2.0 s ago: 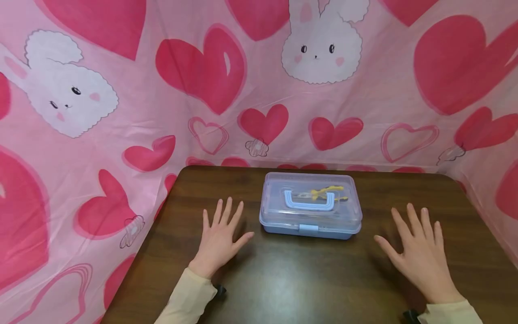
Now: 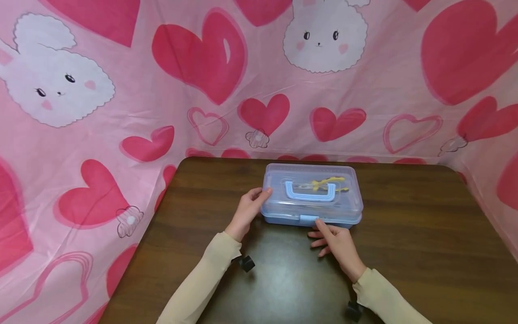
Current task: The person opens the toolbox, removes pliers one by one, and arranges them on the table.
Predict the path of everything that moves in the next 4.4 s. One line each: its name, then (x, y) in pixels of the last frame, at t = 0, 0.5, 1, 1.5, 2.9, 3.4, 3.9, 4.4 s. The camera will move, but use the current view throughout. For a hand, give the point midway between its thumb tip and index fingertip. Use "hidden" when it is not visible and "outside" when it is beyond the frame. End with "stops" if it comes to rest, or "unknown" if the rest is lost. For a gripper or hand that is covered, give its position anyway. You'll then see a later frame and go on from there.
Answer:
blue plastic toolbox with clear lid: (312, 196) (311, 196) (310, 202) (311, 201) (308, 208) stops
left hand: (267, 190) (268, 191) (267, 197) (266, 197) (263, 203) stops
right hand: (316, 225) (315, 225) (315, 230) (313, 232) (310, 257) (311, 260) (307, 254) (351, 252)

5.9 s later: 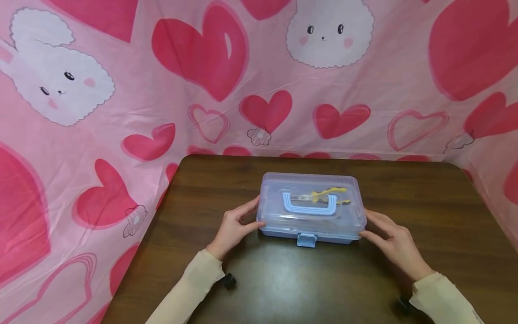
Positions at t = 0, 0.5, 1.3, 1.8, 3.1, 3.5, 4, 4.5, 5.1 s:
left hand: (262, 212) (261, 209) (262, 205) (262, 199) (263, 170) (262, 162) (265, 155) (268, 148) (268, 144)
right hand: (365, 225) (369, 223) (375, 219) (375, 214) (381, 179) (377, 171) (376, 163) (373, 155) (369, 151)

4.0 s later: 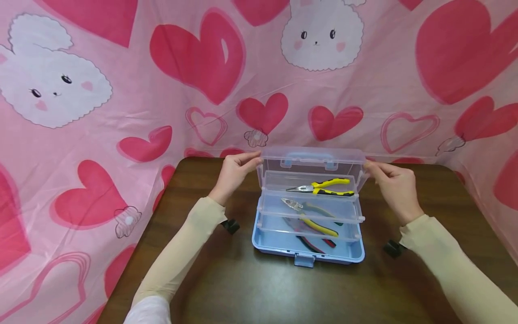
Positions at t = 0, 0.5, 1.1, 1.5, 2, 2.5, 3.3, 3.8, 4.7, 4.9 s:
left hand: (261, 156) (264, 149) (265, 145) (263, 147) (265, 148) (264, 152) (263, 158) (263, 166) stops
right hand: (369, 163) (366, 155) (362, 151) (362, 151) (362, 149) (363, 151) (361, 156) (357, 161) (354, 165) (354, 166)

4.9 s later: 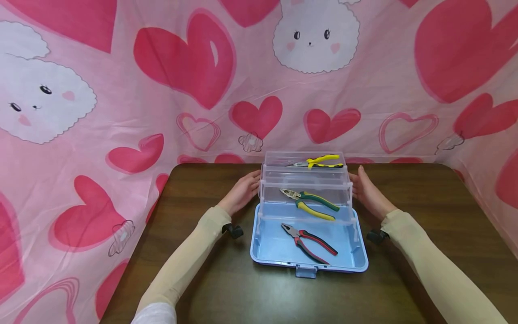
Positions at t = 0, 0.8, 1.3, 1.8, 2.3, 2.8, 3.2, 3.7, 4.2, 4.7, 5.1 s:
left hand: (259, 175) (255, 184) (254, 201) (255, 213) (257, 221) (257, 225) stops
right hand: (353, 170) (360, 173) (361, 171) (357, 163) (346, 160) (336, 160) (328, 160) (320, 160) (318, 163) stops

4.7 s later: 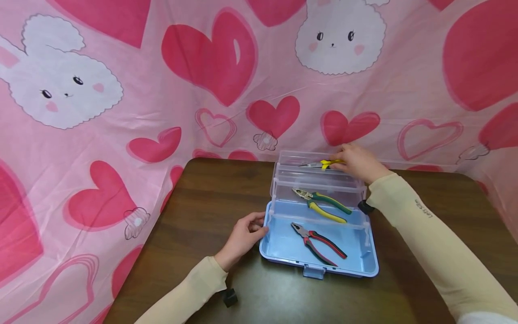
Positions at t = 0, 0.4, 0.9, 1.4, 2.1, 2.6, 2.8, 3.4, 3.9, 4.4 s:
yellow-handled needle-nose pliers: (327, 165) (329, 162) (328, 162) (328, 162) (330, 158) (334, 152) (341, 152) (368, 159) (395, 168) (406, 185)
right hand: (332, 168) (333, 166) (333, 165) (332, 165) (333, 163) (338, 157) (344, 156) (372, 163) (400, 174) (413, 191)

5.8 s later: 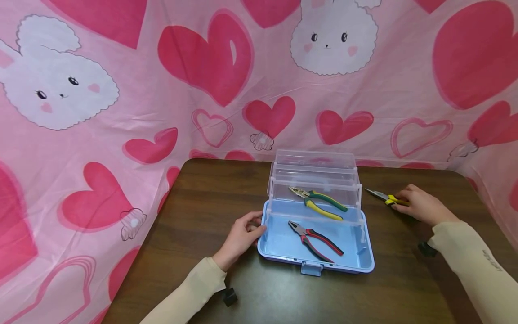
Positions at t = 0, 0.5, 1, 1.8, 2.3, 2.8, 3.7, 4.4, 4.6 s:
right hand: (400, 205) (396, 202) (391, 202) (373, 205) (347, 206) (328, 205) (325, 209) stops

